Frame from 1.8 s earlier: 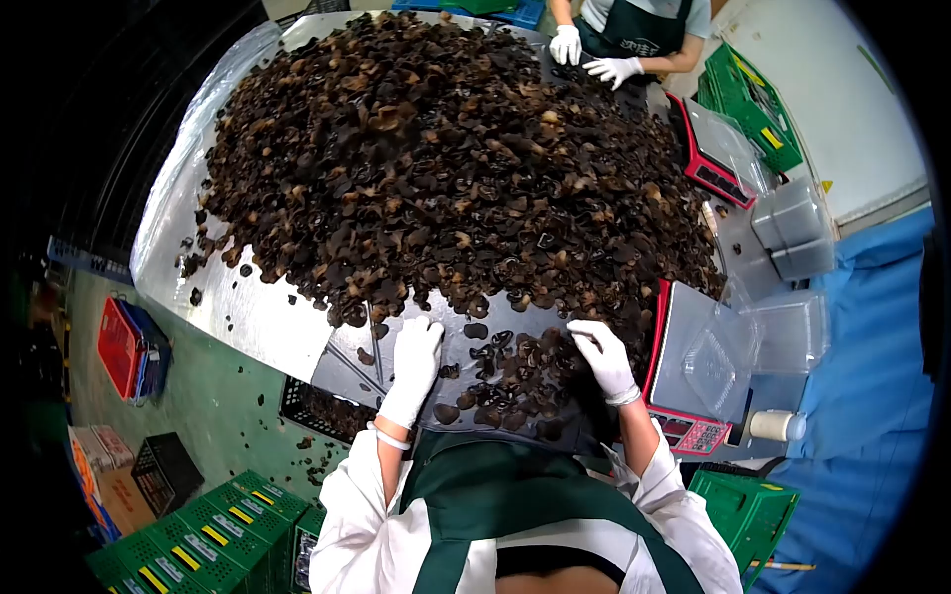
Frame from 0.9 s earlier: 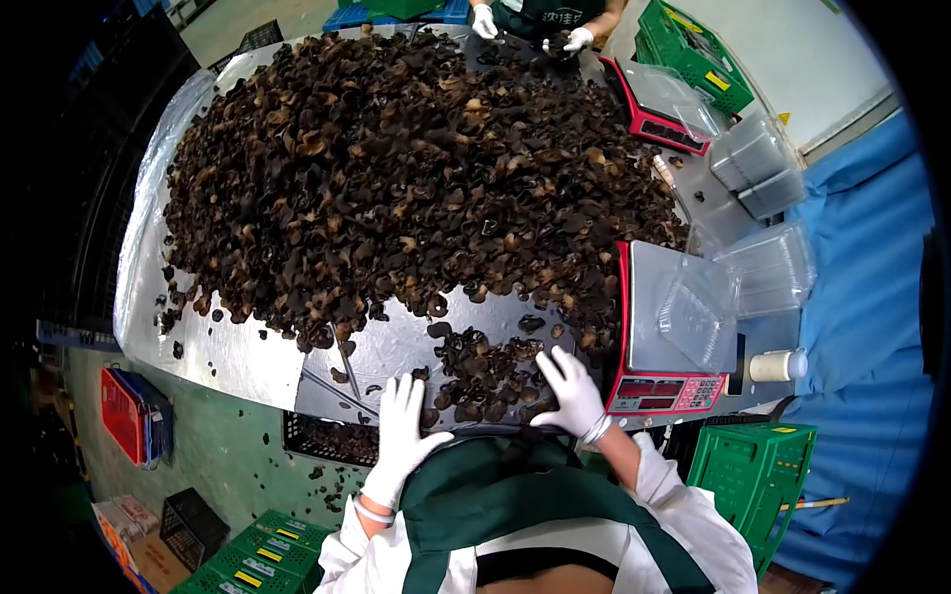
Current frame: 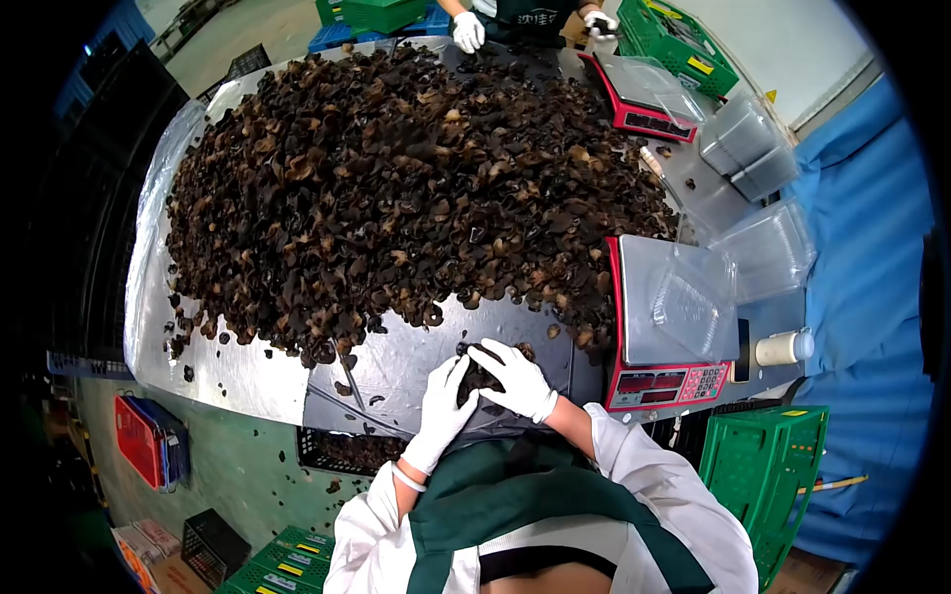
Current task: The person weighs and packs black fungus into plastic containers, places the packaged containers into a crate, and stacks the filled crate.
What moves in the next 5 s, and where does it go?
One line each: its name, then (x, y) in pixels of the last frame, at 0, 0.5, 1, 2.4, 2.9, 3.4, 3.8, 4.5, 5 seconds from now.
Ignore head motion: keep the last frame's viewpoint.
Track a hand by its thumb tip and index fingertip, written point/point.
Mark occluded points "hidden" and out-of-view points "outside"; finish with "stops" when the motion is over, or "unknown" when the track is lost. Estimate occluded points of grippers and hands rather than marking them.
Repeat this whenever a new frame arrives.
handful of black fungus: (478, 377) (574, 310) (695, 314) (690, 313) hidden hidden hidden hidden hidden
small handful of black fungus: hidden hidden hidden (517, 387) (704, 315) hidden hidden hidden hidden
left hand: (476, 395)/(465, 359) (574, 325)/(566, 281) (701, 312)/(716, 287) (513, 399)/(507, 375) (686, 323)/(698, 295) (596, 282)/(595, 260) (671, 285)/(670, 263) (660, 329)/(654, 324) (641, 352)/(640, 345)
right hand: (484, 391)/(471, 348) (580, 334)/(603, 286) (705, 336)/(725, 292) (519, 398)/(518, 372) (705, 334)/(719, 299) (762, 331)/(761, 321) (749, 307)/(749, 293) (716, 357)/(711, 358) (712, 358)/(710, 359)

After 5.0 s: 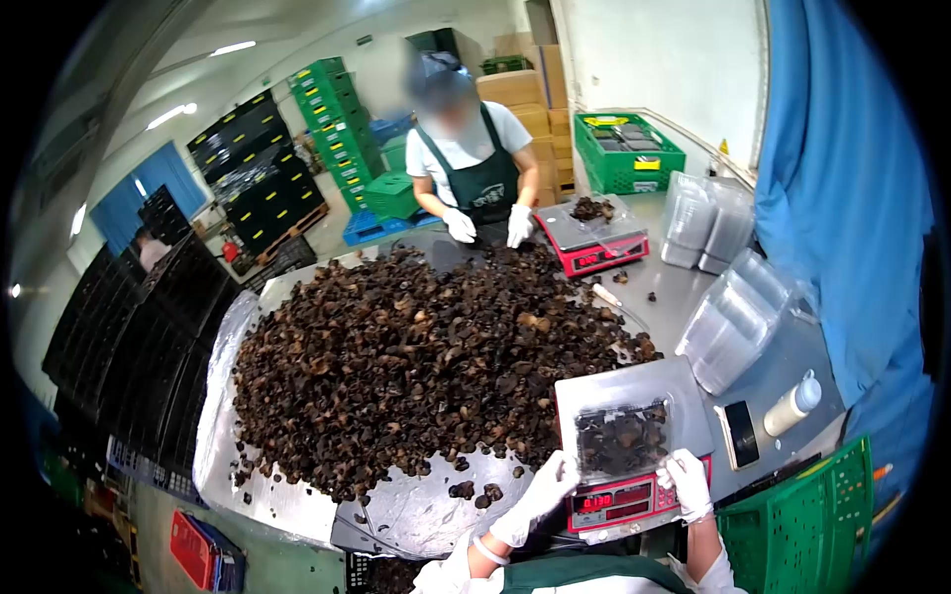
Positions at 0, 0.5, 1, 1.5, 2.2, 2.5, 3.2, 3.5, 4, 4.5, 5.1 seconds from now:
clear plastic clamshell container: (621, 438) (608, 490) (860, 490) hidden hidden hidden hidden hidden hidden hidden hidden
clear plastic clamshell container: hidden hidden hidden hidden (792, 265) (646, 431) (625, 427) stops
left hand: (576, 475)/(574, 469) (559, 444)/(569, 436) (595, 464)/(602, 448) (600, 503)/(604, 491) (500, 529)/(503, 521) (444, 522)/(449, 514) (308, 456)/(288, 447) (333, 439)/(316, 429) (355, 433)/(337, 420) (381, 422)/(370, 405) (399, 427)/(389, 410)
right hand: (666, 461)/(665, 463) (659, 487)/(671, 449) (861, 505)/(886, 487) (779, 365)/(788, 341) (798, 316)/(791, 326) (672, 474)/(675, 464) (458, 428)/(457, 389) (415, 366)/(414, 324) (396, 385)/(392, 341) (404, 410)/(399, 370) (418, 415)/(407, 380)

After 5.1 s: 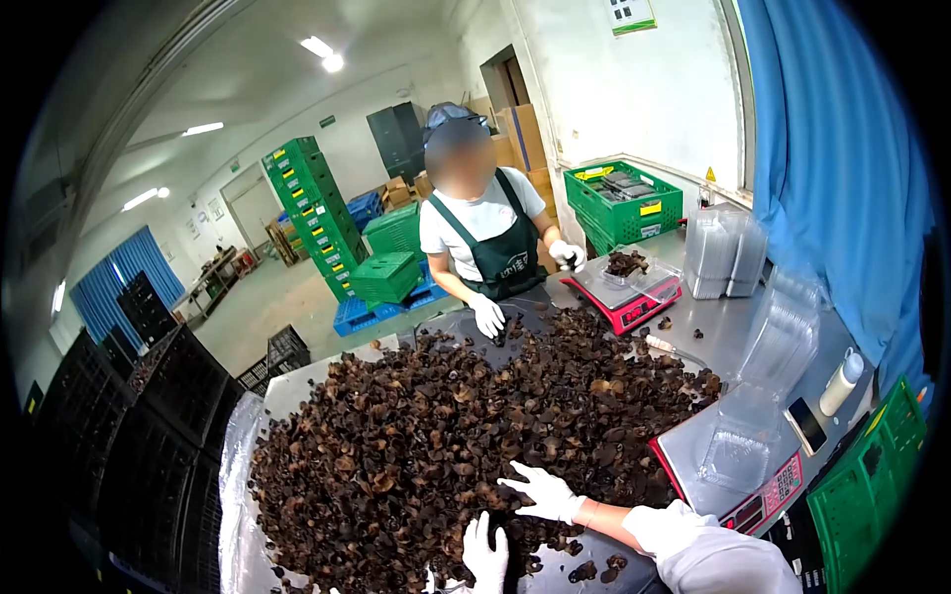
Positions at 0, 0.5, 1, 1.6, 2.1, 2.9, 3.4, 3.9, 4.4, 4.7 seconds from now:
left hand: (501, 530)/(484, 515) (511, 534)/(496, 519) (528, 547)/(521, 536) (574, 591)/(572, 580) outside outside (584, 593)/(582, 579) outside outside outside
right hand: (517, 511)/(498, 478) (524, 519)/(511, 486) (540, 533)/(528, 506) (579, 579)/(561, 563) outside outside (622, 578)/(620, 557) (615, 581)/(614, 573) (593, 564)/(590, 560) (618, 582)/(615, 574)

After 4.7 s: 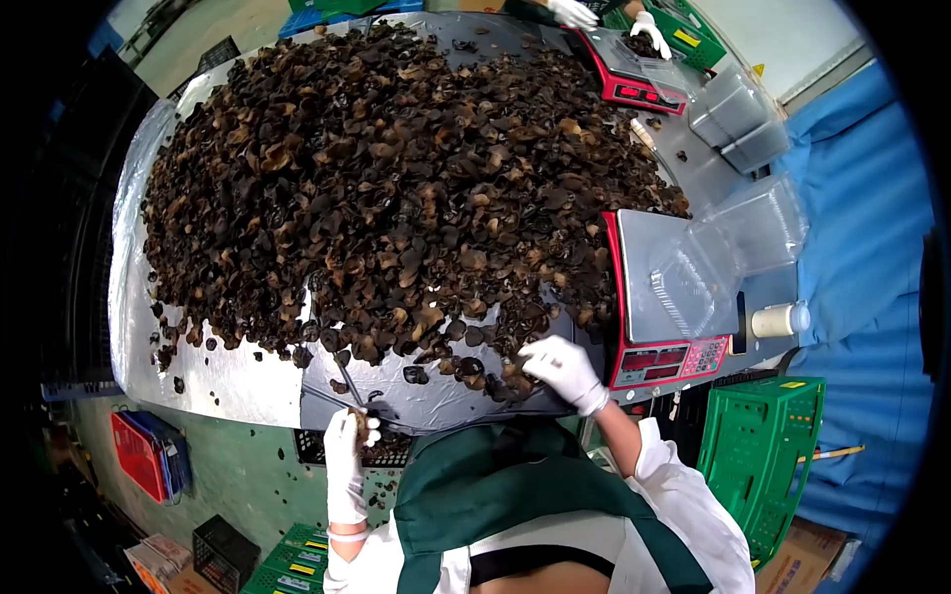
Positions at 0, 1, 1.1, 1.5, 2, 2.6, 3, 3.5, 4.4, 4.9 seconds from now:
handful of black fungus: hidden (513, 383) (513, 383) (478, 383) (465, 382) (457, 385) (485, 390) (500, 368) (708, 282) (690, 286)
left hand: (350, 414)/(362, 413) (486, 362)/(494, 338) (482, 359)/(488, 344) (453, 412)/(443, 377) (444, 421)/(441, 394) (441, 409)/(439, 384) (468, 423)/(462, 379) (474, 390)/(471, 370) (685, 244)/(681, 232) (684, 263)/(682, 246)
right hand: (526, 366)/(525, 354) (557, 349)/(555, 338) (545, 359)/(545, 341) (500, 421)/(499, 365) (494, 397)/(480, 378) (473, 398)/(460, 375) (511, 403)/(502, 377) (517, 356)/(519, 343) (741, 272)/(736, 267) (733, 312)/(738, 294)

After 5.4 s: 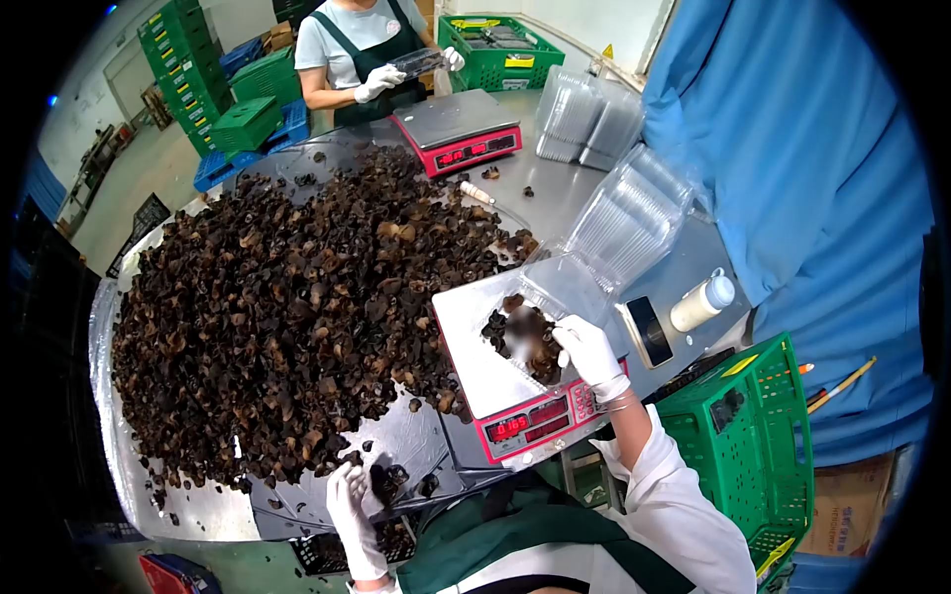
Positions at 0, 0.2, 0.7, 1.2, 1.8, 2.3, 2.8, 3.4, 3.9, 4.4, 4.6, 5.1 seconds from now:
handful of black and brown fungus: hidden hidden hidden hidden hidden (380, 458) (355, 473) (381, 446) (392, 446) (375, 482) (380, 466) (379, 449)
left hand: (341, 476)/(347, 464) (330, 484)/(337, 473) (337, 504)/(337, 502) (364, 501)/(353, 488) (312, 476)/(308, 470) (343, 517)/(329, 509) (332, 510)/(322, 501) (338, 505)/(326, 495) (291, 550)/(275, 542) (353, 503)/(342, 489) (335, 510)/(325, 500) (304, 480)/(298, 475)
right hand: (555, 329)/(550, 338) (579, 317)/(569, 319) (449, 452)/(450, 445) (382, 495)/(363, 467) (326, 464)/(292, 440) (382, 465)/(358, 453) (352, 473)/(339, 464) (373, 432)/(360, 439) (382, 454)/(383, 450) (371, 503)/(360, 481) (377, 470)/(363, 463) (361, 450)/(355, 445)

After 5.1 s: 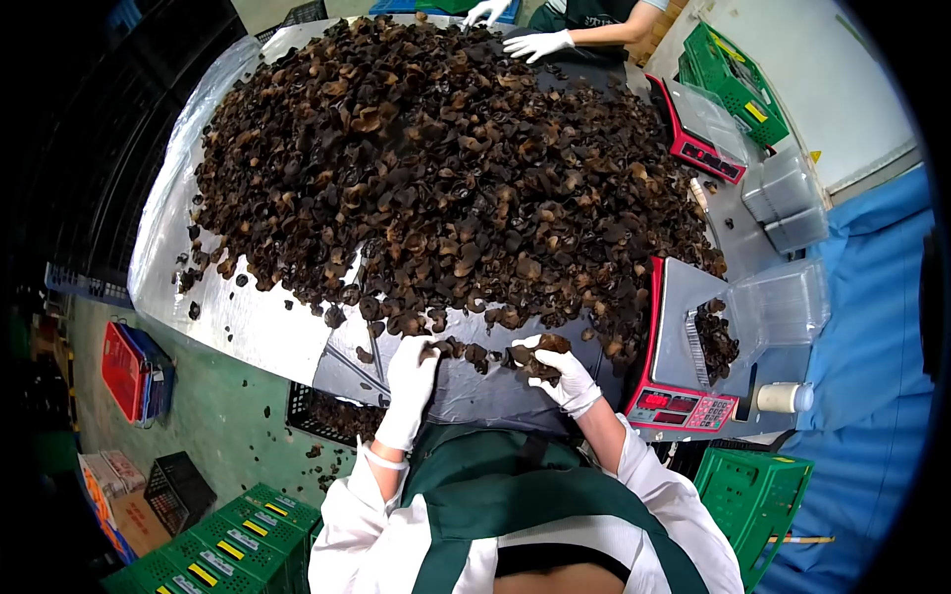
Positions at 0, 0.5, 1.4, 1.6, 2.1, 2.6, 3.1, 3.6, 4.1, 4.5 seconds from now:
handful of black and brown fungus: (536, 358) (547, 356) (740, 346) (730, 346) (732, 355) (723, 356) stops
left hand: (434, 350)/(432, 340) (467, 340)/(480, 338) (719, 317)/(717, 301) (709, 344)/(708, 320) (727, 336)/(724, 326) (705, 335)/(704, 328) (670, 344)/(670, 339) (640, 396)/(637, 392) (423, 340)/(405, 322) (472, 324)/(494, 320)
right hand: (537, 353)/(527, 342) (566, 337)/(541, 327) (769, 335)/(751, 322) (762, 331)/(740, 324) (754, 353)/(748, 337) (789, 369)/(775, 351) (727, 368)/(732, 352) (640, 410)/(641, 380) (626, 373)/(611, 353) (606, 376)/(592, 368)

